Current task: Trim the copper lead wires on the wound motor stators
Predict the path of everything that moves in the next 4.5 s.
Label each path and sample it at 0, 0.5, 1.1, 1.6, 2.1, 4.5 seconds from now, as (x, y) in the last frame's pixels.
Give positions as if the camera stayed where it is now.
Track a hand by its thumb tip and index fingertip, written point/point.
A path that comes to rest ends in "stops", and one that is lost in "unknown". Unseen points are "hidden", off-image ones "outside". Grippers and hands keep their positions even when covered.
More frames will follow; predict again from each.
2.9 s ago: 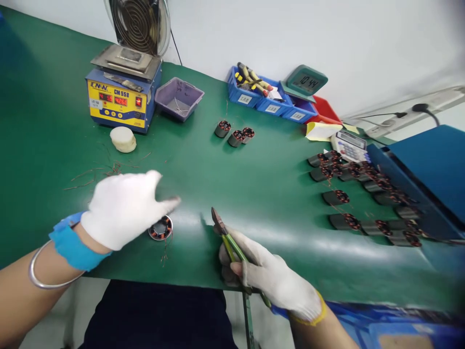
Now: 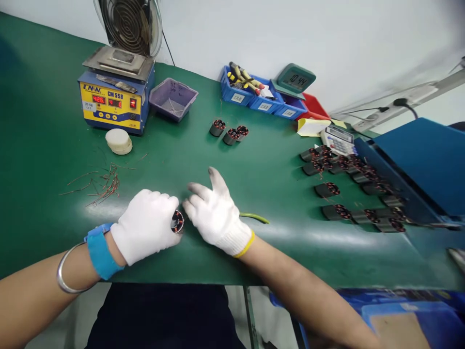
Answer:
green-handled cutting pliers: (243, 215) (235, 226) (247, 222) (227, 251) (220, 236) (219, 228)
copper-wound motor stator: (175, 221) (179, 222) (180, 219) (182, 211) (180, 210) hidden
left hand: (178, 218)/(169, 218) (186, 220)/(185, 206) (184, 215)/(187, 191) (185, 208)/(182, 206) (183, 209)/(182, 206) (192, 205)/(185, 193)
right hand: (198, 203)/(187, 204) (242, 261)/(254, 217) (246, 232)/(243, 209) (234, 276)/(213, 253) (221, 252)/(209, 235) (285, 172)/(303, 161)

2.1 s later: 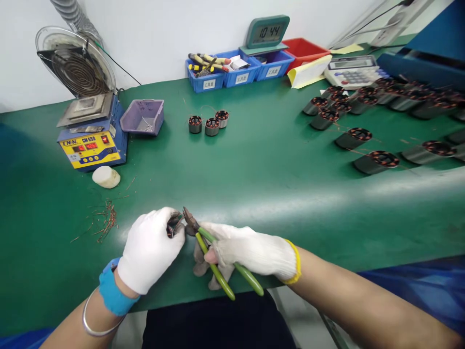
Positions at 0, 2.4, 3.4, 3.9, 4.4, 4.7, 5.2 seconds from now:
green-handled cutting pliers: (209, 244) (221, 231) (221, 231) (221, 231) (221, 231) (221, 231) (249, 212)
copper-wound motor stator: (211, 127) (211, 127) (211, 127) (211, 127) (210, 134) (192, 182) (185, 215)
left hand: (176, 223)/(176, 221) (184, 216)/(179, 205) (173, 213)/(173, 204) (201, 242)/(206, 228) (197, 208)/(172, 186) (186, 215)/(159, 179) (184, 224)/(178, 188)
right hand: (209, 264)/(200, 247) (284, 143)/(302, 122) (240, 124)/(260, 103) (208, 179)/(201, 159) (207, 141)/(210, 129) (194, 189)/(192, 182) (245, 223)/(231, 194)

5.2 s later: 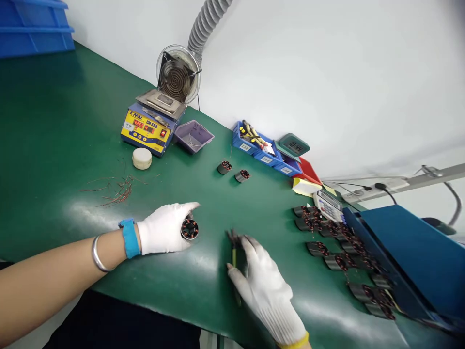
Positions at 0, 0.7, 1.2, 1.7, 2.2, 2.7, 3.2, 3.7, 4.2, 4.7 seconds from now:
green-handled cutting pliers: (235, 258) (252, 250) stops
copper-wound motor stator: (189, 229) (190, 237) (190, 232) (189, 233) (188, 233) (188, 239) (187, 233) (186, 243) (187, 247) (188, 248)
left hand: (189, 237)/(198, 204) (189, 250)/(193, 227) (193, 245)/(189, 230) (190, 244)/(200, 219) (186, 183)/(183, 188) (190, 248)/(188, 237) (183, 243)/(199, 225) (188, 248)/(182, 238) (192, 262)/(201, 236) (189, 260)/(193, 248)
right hand: (230, 266)/(232, 236) (209, 237)/(210, 223) (196, 241)/(197, 238) (195, 249)/(198, 235) (191, 234)/(191, 232) (209, 239)/(199, 214) (209, 244)/(198, 228) (199, 262)/(197, 261) (202, 252)/(205, 265) (208, 252)/(209, 264)

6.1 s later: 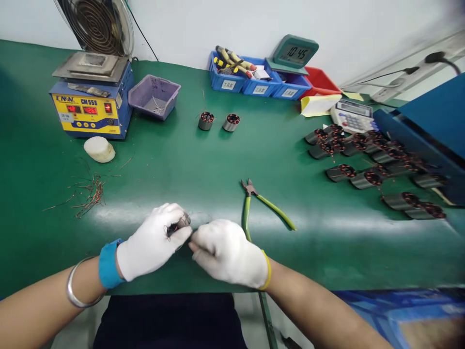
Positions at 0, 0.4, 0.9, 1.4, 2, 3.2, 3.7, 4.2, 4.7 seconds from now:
copper-wound motor stator: (178, 226) (166, 238) (169, 233) (162, 242) (162, 241) (176, 234) (180, 232) (174, 221) (161, 216)
left hand: (190, 227)/(184, 235) (167, 258)/(178, 215) (176, 244)/(179, 227) (160, 258)/(176, 213) (166, 255)/(166, 235) (178, 222)/(186, 235) (182, 247)/(176, 198) (181, 231)/(180, 193) (171, 232)/(156, 176)
right hand: (191, 245)/(201, 252) (185, 253)/(175, 229) (183, 243)/(179, 224) (176, 247)/(177, 226) (174, 250)/(173, 230) (191, 220)/(200, 230) (191, 212)/(199, 223) (189, 224)/(193, 234) (176, 221)/(170, 191)

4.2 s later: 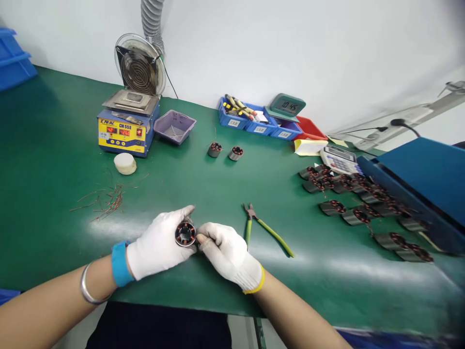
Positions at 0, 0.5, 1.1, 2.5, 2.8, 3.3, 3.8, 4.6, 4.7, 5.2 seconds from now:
copper-wound motor stator: (185, 234) (174, 228) (173, 231) (177, 234) (178, 236) (179, 239) (184, 246) (184, 266) (183, 262) (175, 234)
left hand: (191, 244)/(192, 209) (183, 244)/(172, 191) (178, 229)/(179, 231) (178, 245)/(182, 198) (178, 247)/(185, 204) (182, 249)/(185, 207) (181, 265)/(183, 266) (188, 274)/(196, 257) (187, 278)/(194, 260) (172, 239)/(174, 236)
right hand: (199, 238)/(201, 249) (188, 233)/(184, 206) (190, 232)/(185, 211) (196, 249)/(192, 243) (201, 244)/(197, 231) (197, 242)/(196, 244) (199, 248)/(201, 251) (204, 256)/(203, 260) (205, 252)/(204, 258) (210, 220)/(211, 219)

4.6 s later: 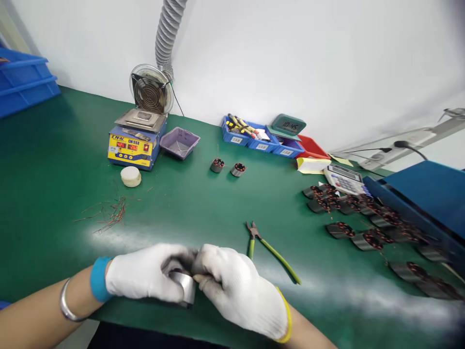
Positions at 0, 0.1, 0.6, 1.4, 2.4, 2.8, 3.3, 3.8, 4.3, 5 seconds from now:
copper-wound motor stator: (182, 286) (182, 281) (176, 249) (177, 251) (177, 251) (181, 242) (183, 263) (182, 270) (179, 253) (171, 248)
left hand: (187, 295)/(196, 277) (185, 299)/(194, 280) (172, 255)/(174, 251) (178, 254)/(172, 253) (179, 272)/(182, 249) (179, 265)/(183, 236) (185, 259)/(188, 262) (186, 271)/(192, 268) (184, 258)/(183, 251) (173, 256)/(181, 211)
right hand: (204, 276)/(202, 280) (205, 272)/(204, 278) (211, 238)/(212, 236) (179, 274)/(184, 240) (200, 253)/(193, 254) (205, 248)/(200, 253) (204, 255)/(198, 257) (202, 267)/(201, 263) (199, 259)/(195, 259) (177, 268)/(173, 262)

